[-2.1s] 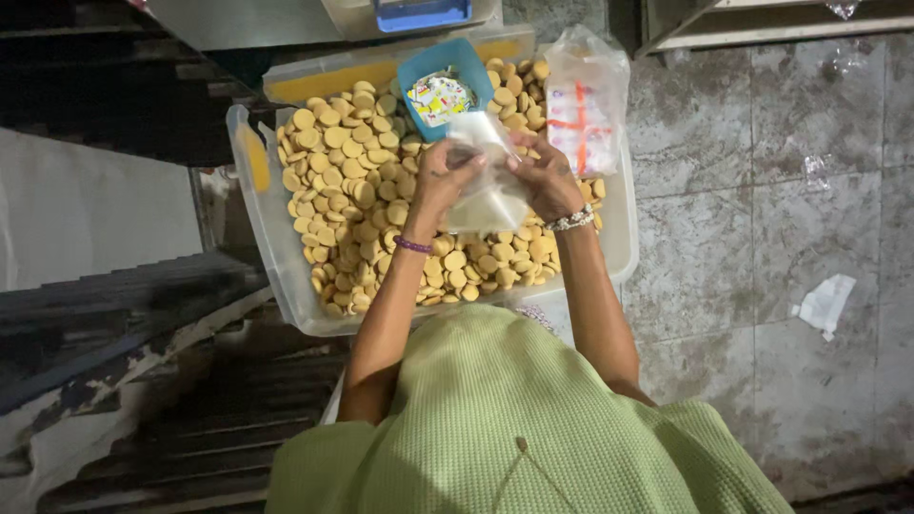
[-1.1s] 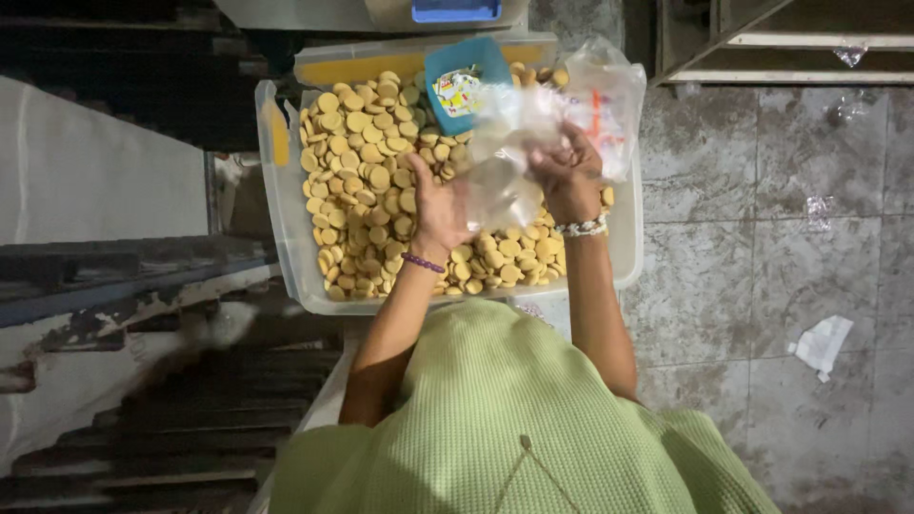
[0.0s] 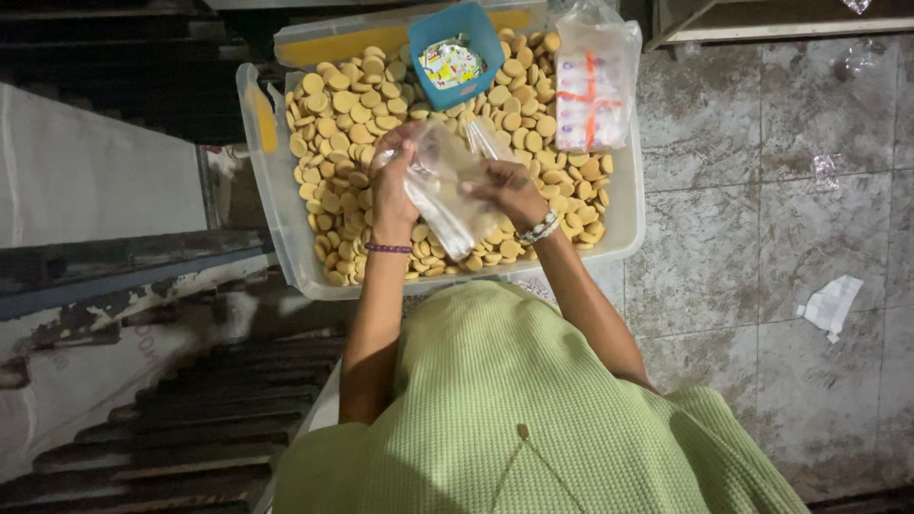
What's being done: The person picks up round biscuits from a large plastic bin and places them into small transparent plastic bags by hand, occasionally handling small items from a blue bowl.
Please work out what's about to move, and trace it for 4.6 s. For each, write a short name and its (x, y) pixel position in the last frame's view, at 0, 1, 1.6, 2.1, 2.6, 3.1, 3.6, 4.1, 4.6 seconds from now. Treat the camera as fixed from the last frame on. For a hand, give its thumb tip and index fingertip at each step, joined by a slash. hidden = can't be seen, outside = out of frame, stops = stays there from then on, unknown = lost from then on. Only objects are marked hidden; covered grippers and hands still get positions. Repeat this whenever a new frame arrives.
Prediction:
thin bundle of clear plastic bags: (440, 193) (441, 174) (429, 220) (420, 172) (417, 200) (429, 182) (389, 167) (399, 168) (333, 198)
small clear plastic bag: hidden hidden (473, 159) (455, 190) (462, 208) (455, 196) (403, 173) (418, 172) (350, 181)
left hand: (412, 139)/(415, 121) (447, 166)/(431, 125) (446, 188)/(435, 162) (455, 150)/(449, 124) (439, 176)/(443, 170) (427, 172)/(435, 151) (380, 159)/(378, 128) (402, 152)/(400, 125) (334, 175)/(322, 145)
right hand: (472, 189)/(470, 179) (468, 191)/(467, 191) (493, 117)/(499, 119) (476, 141)/(474, 122) (489, 165)/(489, 172) (459, 191)/(462, 182) (449, 67)/(450, 63) (422, 137)/(420, 127) (395, 187)/(393, 150)

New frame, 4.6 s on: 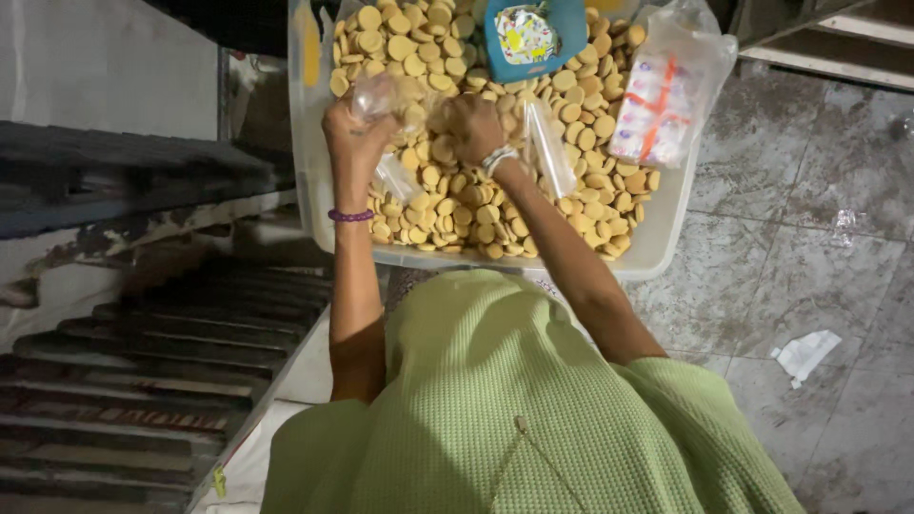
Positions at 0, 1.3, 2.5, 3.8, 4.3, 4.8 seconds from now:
thin bundle of clear plastic bags: (383, 136) (422, 159) (449, 166) (471, 167) (450, 153) (436, 154)
small clear plastic bag: (404, 121) (445, 151) (471, 146) (486, 145) (465, 128) (453, 132)
handful of round biscuits: hidden (503, 180) (519, 150) hidden hidden hidden
left hand: (390, 111)/(385, 75) (423, 140)/(428, 110) (462, 153)/(473, 113) (482, 157)/(479, 110) (460, 140)/(455, 110) (446, 138)/(442, 107)
right hand: (438, 140)/(445, 99) (524, 175)/(490, 158) (530, 132)/(512, 126) (518, 124)/(500, 113) (499, 160)/(494, 148) (471, 174)/(487, 164)

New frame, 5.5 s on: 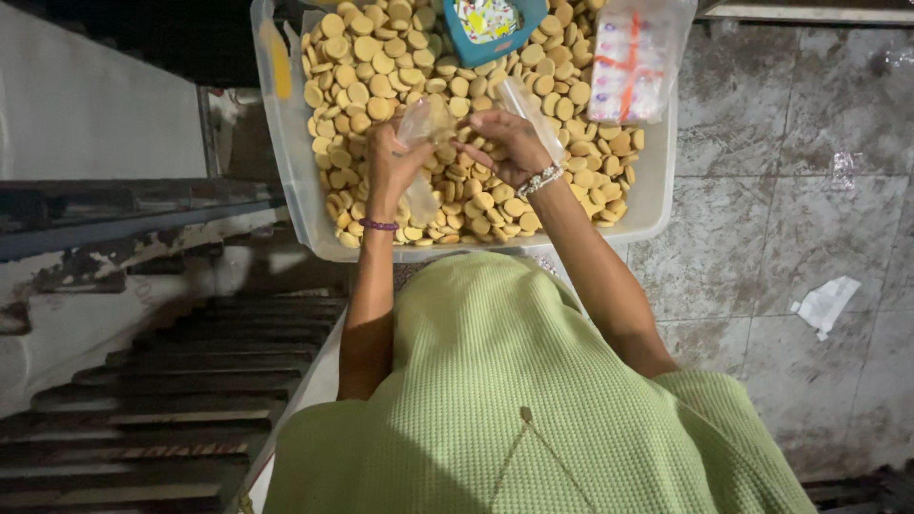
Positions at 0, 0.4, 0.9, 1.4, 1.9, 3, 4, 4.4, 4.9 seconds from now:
thin bundle of clear plastic bags: (416, 157) (425, 159) (422, 158) (420, 115) (441, 194) outside (482, 4) (464, 72) (380, 75)
small clear plastic bag: (436, 131) (440, 135) (438, 136) (442, 110) (456, 161) outside hidden hidden hidden
small clear plastic bag: hidden hidden hidden hidden hidden hidden hidden outside (492, 68)
left hand: (428, 145)/(422, 111) (439, 149)/(432, 110) (435, 135)/(437, 105) (423, 106)/(421, 94) (438, 195)/(443, 179) outside outside (520, 46)/outside (419, 33)/outside
right hand: (481, 122)/(477, 123) (466, 127)/(455, 121) (475, 140)/(450, 136) (469, 127)/(463, 121) (473, 194)/(465, 177) outside outside outside outside

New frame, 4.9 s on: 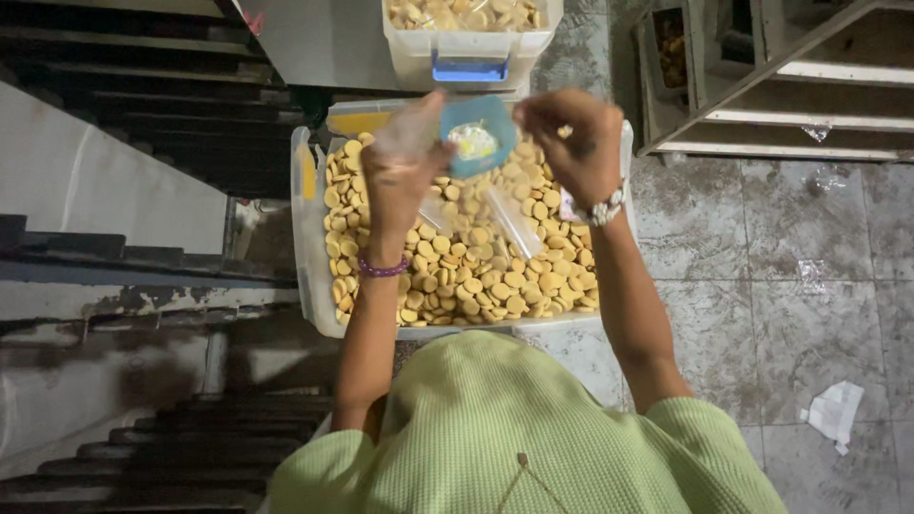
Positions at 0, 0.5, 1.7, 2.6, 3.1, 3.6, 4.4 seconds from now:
thin bundle of clear plastic bags: (417, 164) (465, 196) (425, 202) (438, 198) (426, 204) (430, 212) (437, 220)
stack of clear plastic bags: (510, 223) (510, 223) (545, 205) (554, 217) stops
small clear plastic bag: (493, 157) (515, 244) (438, 211) (450, 207) (440, 212) (445, 217) (452, 223)
handful of round biscuits: hidden hidden hidden hidden hidden (498, 237) (507, 209)
left hand: (444, 138)/(433, 114) (496, 194)/(487, 176) (429, 198)/(422, 183) (438, 200)/(434, 197) (433, 206)/(427, 198) (436, 213)/(429, 201) (438, 222)/(438, 205)
right hand: (528, 105)/(521, 105) (519, 168)/(527, 174) (556, 225)/(559, 208) (467, 184)/(470, 172) (474, 228)/(480, 195) (507, 225)/(497, 225) (497, 214)/(492, 203)

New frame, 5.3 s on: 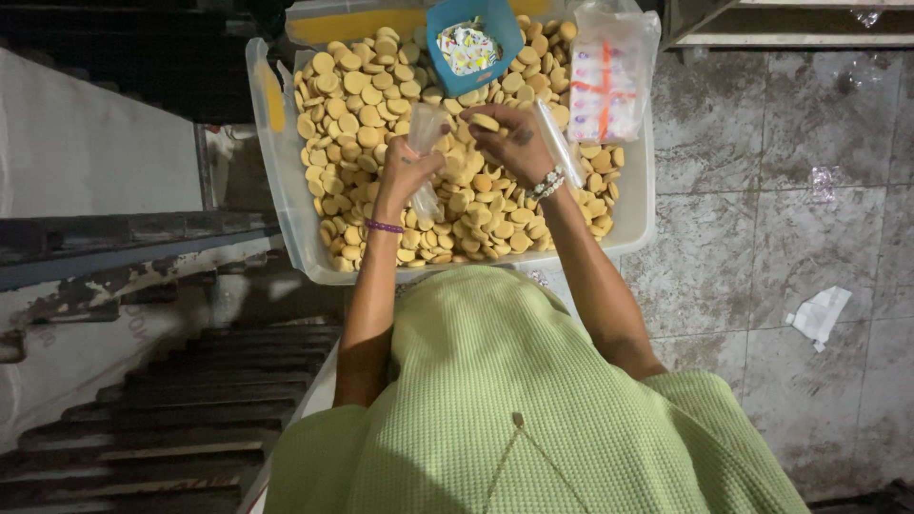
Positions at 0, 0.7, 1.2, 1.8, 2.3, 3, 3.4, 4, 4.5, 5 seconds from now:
thin bundle of clear plastic bags: (424, 157) (428, 162) (433, 163) (431, 176) (430, 175) (414, 167) stops
small clear plastic bag: (444, 150) (451, 150) (459, 147) (467, 123) (460, 163) (445, 162) stops
handful of round biscuits: hidden hidden hidden hidden hidden hidden hidden (501, 162) (520, 151) (520, 154)
left hand: (442, 154)/(435, 151) (445, 162)/(430, 166) (451, 162)/(427, 163) (453, 178)/(465, 175) (446, 173)/(453, 167) (432, 160)/(440, 147) stops
right hand: (470, 131)/(462, 116) (472, 144)/(475, 124) (484, 132)/(482, 119) (493, 142)/(492, 137) (509, 144)/(506, 134) (492, 182)/(493, 170) (482, 201)/(480, 175) (507, 159)/(499, 152) (529, 150)/(517, 140) (527, 136)/(519, 136)

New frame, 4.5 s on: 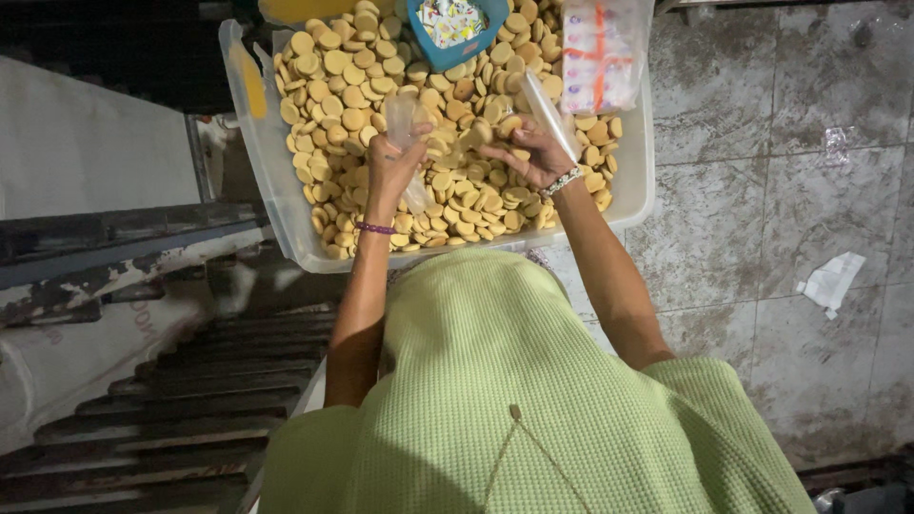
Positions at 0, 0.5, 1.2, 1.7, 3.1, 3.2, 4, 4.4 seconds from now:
thin bundle of clear plastic bags: (406, 146) (403, 150) (407, 144) (427, 150) (438, 167) (438, 153) (382, 51) outside
small clear plastic bag: (438, 140) (437, 146) (440, 141) (445, 130) (447, 156) (452, 156) outside hidden
handful of round biscuits: (510, 133) (511, 135) (487, 112) hidden hidden hidden hidden hidden
left hand: (420, 145)/(428, 128) (417, 145)/(424, 128) (422, 142)/(428, 122) (442, 148)/(437, 133) (435, 179)/(440, 166) (432, 161)/(436, 147) outside outside
right hand: (518, 131)/(506, 121) (517, 115)/(508, 117) (475, 120)/(478, 94) (464, 135)/(460, 108) (476, 165)/(462, 148) (477, 143)/(469, 123) unknown

